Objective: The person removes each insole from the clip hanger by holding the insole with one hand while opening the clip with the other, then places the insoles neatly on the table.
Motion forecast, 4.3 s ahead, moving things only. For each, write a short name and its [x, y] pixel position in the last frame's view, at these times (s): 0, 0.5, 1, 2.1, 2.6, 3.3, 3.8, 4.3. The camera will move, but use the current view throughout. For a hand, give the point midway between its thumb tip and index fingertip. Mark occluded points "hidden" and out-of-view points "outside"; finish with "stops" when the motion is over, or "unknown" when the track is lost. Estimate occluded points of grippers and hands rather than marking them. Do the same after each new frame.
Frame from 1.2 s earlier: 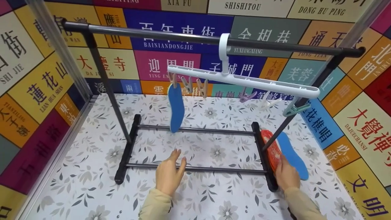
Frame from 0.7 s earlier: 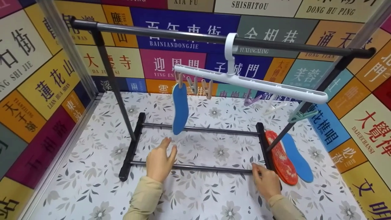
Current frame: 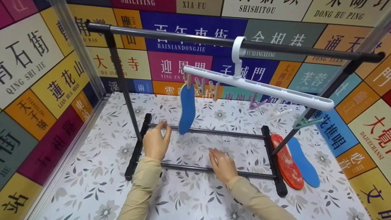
blue insole with pale yellow underside: [188, 109] [188, 109] [189, 106] [186, 105] [189, 108] [187, 116] [188, 117] [191, 119]
white clip hanger: [252, 86] [252, 86] [252, 86] [252, 86] [252, 86] [253, 75] [254, 76] [250, 77]
left hand: [172, 120] [170, 111] [168, 108] [171, 101] [175, 96] [186, 91] stops
right hand: [213, 148] [201, 126] [194, 114] [189, 113] [194, 119] [196, 128] [198, 130] [204, 133]

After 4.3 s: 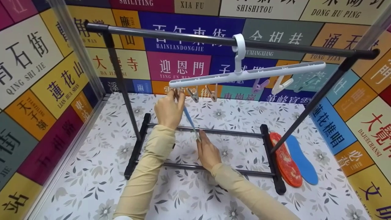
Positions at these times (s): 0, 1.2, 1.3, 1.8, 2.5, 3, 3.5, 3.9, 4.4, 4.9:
blue insole with pale yellow underside: [189, 117] [222, 128] [225, 131] [237, 137] [262, 158] [293, 170] [317, 168] [306, 157] [303, 153] [296, 153]
left hand: [185, 92] [187, 102] [189, 105] [195, 119] [203, 137] [205, 149] [205, 158] [204, 161] [201, 162] [200, 161]
right hand: [203, 132] [233, 146] [235, 150] [249, 158] [275, 174] [308, 190] [328, 187] [320, 167] [315, 156] [304, 157]

